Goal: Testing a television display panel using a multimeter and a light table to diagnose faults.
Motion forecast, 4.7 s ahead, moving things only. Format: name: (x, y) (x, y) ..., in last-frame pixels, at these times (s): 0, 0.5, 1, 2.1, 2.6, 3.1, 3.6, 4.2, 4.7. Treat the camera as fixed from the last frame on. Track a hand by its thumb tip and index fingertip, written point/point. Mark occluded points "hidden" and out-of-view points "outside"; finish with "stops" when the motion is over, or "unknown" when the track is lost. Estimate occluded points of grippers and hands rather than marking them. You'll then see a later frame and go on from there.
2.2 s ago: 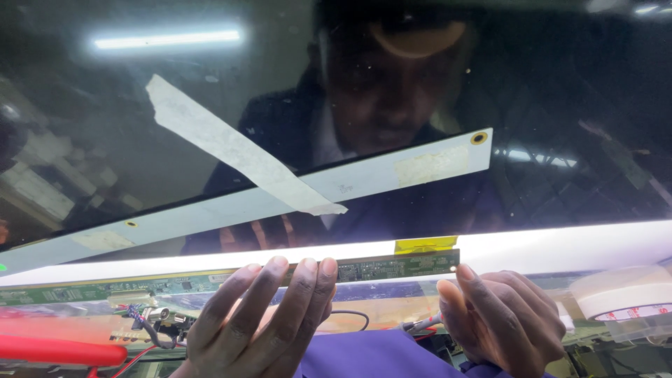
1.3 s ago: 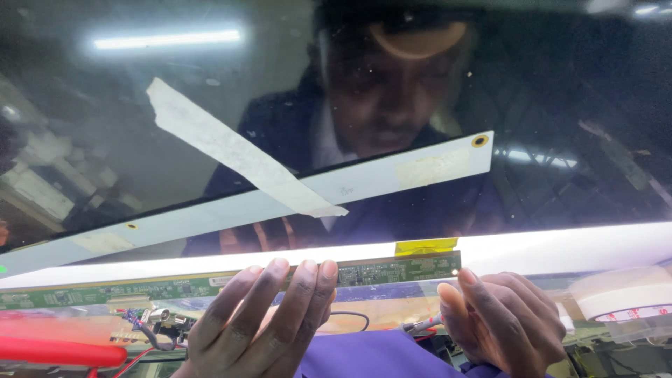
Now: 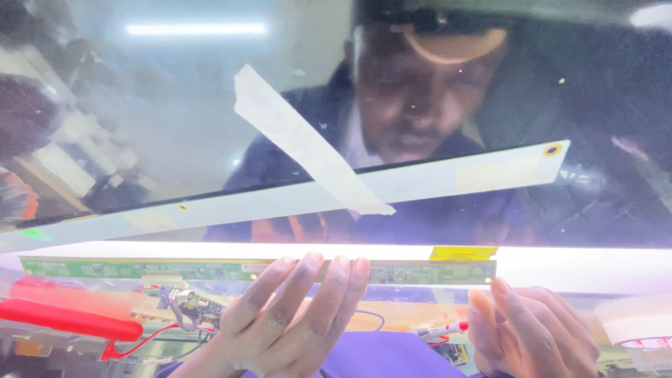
left hand: (356, 268)/(363, 268) (352, 266)/(363, 266) (355, 265)/(361, 269) (348, 274)/(364, 280) (336, 282)/(358, 299) outside outside outside outside
right hand: (479, 288)/(497, 279) (483, 289)/(497, 278) (483, 288)/(494, 279) (448, 288)/(463, 262) (392, 301)/(436, 270) outside/(392, 363) outside (428, 366)/(418, 374) (433, 355)/(428, 359)

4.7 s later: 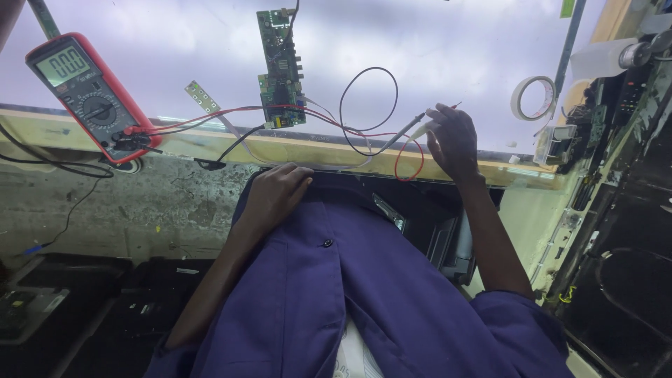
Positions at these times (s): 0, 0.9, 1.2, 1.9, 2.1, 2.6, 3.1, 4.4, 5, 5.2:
grey multimeter probe with black lead: (405, 129) (467, 146) (404, 142) outside outside outside outside outside outside outside
red-tipped taped multimeter probe: (433, 122) (471, 182) (417, 142) (366, 5) (376, 24) (374, 24) (353, 7) (362, 13) outside outside
left hand: (310, 180)/(312, 175) (380, 162)/(391, 136) (377, 101)/(373, 88) outside outside outside outside outside outside outside
right hand: (430, 130)/(428, 127) (457, 147)/(458, 148) (380, 132)/(386, 128) outside outside/(355, 4) outside/(358, 9) outside (339, 0)/outside outside outside

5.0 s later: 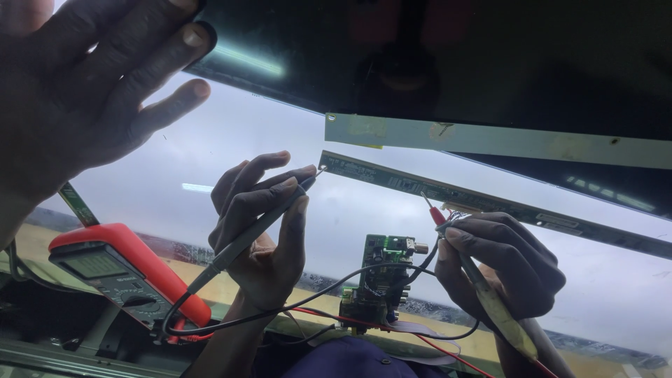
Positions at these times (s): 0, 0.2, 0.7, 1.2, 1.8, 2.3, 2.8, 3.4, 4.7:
grey multimeter probe with black lead: (255, 231) (256, 231) (257, 233) (270, 226) (253, 236) (272, 227) (288, 220) (307, 213) (328, 221)
red-tipped taped multimeter probe: (478, 278) (471, 273) (470, 273) (484, 184) (516, 324) (568, 320) (572, 326) (622, 335) (621, 331)
left hand: (301, 196)/(295, 192) (302, 196)/(296, 194) (300, 197)/(293, 204) (297, 196)/(298, 202) (297, 197)/(287, 195) (311, 199)/(280, 198) (313, 198)/(292, 199) (313, 209)/(308, 199) (339, 214)/(330, 209)
right hand: (449, 230)/(453, 238) (440, 225)/(445, 235) (437, 224)/(445, 231) (480, 196)/(479, 199) (491, 282)/(491, 282) (551, 282)/(547, 264) (550, 272)/(556, 275) (602, 281)/(608, 287) (596, 274)/(606, 282)

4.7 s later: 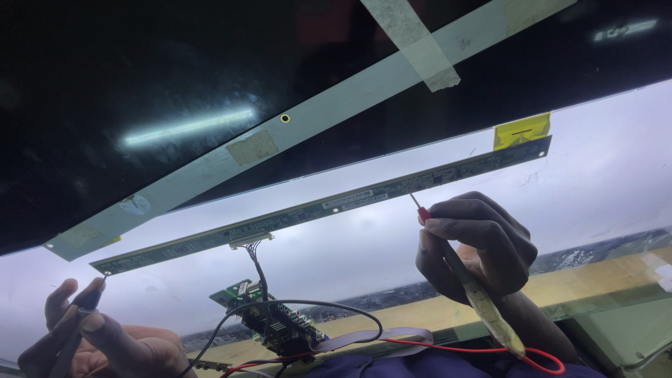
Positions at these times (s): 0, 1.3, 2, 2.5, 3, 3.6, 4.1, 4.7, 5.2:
grey multimeter probe with black lead: (76, 331) (78, 332) (67, 346) (91, 344) (70, 349) (67, 349) (57, 358) (48, 366) (48, 368)
red-tipped taped multimeter probe: (467, 278) (473, 278) (469, 273) hidden hidden (456, 270) stops
left hand: (75, 323)/(93, 311) (77, 317)/(84, 310) (81, 314)/(80, 317) (111, 300)/(98, 305) (94, 300)/(88, 299) (84, 310)/(72, 320) (80, 309)/(72, 317) (77, 312)/(70, 313) (76, 313)/(68, 313)
right hand: (430, 221)/(433, 228) (437, 222)/(439, 226) (433, 211)/(440, 217) unknown

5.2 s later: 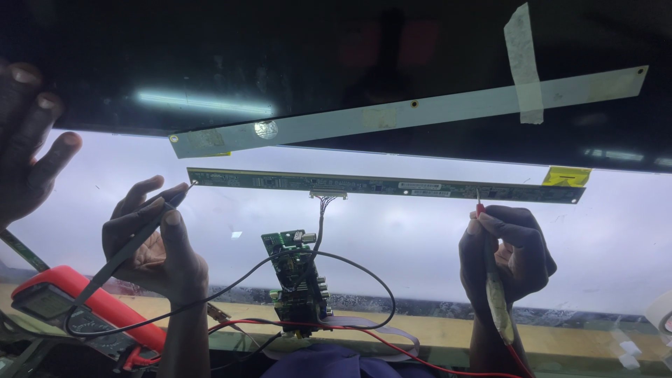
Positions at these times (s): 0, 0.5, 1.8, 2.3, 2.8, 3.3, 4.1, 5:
grey multimeter probe with black lead: (131, 247) (128, 244) (129, 245) (122, 243) (124, 248) (132, 245) (133, 237) (134, 216)
red-tipped taped multimeter probe: (494, 275) (492, 274) (423, 274) (463, 247) (474, 193) (448, 322) (527, 282) (523, 263)
left hand: (171, 207)/(158, 206) (168, 209)/(157, 207) (170, 207)/(166, 201) (163, 204)/(156, 207) (161, 208)/(158, 205) (157, 213)/(158, 209) (156, 217)/(160, 219) (167, 201)/(168, 203)
right hand: (480, 212)/(484, 226) (483, 212)/(485, 225) (384, 224)/(393, 217) (474, 165)/(455, 151) (451, 130)/(462, 106) (423, 276)/(399, 221) (537, 263)/(484, 216) (527, 241)/(482, 221)

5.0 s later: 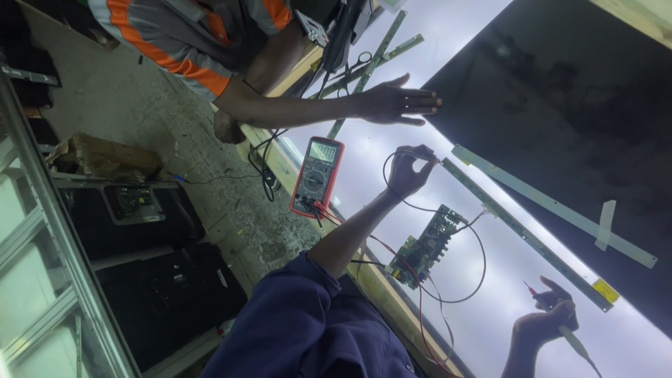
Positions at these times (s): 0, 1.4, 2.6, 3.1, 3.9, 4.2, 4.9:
red-tipped taped multimeter probe: (560, 325) (559, 323) (558, 320) (559, 319) (554, 312) (505, 260) outside
right hand: (572, 304)/(544, 292) (570, 301)/(547, 282) (574, 298)/(542, 277) (576, 298)/(543, 275) (557, 279)/(533, 261) (481, 232)/(489, 219) (563, 365)/(570, 359)

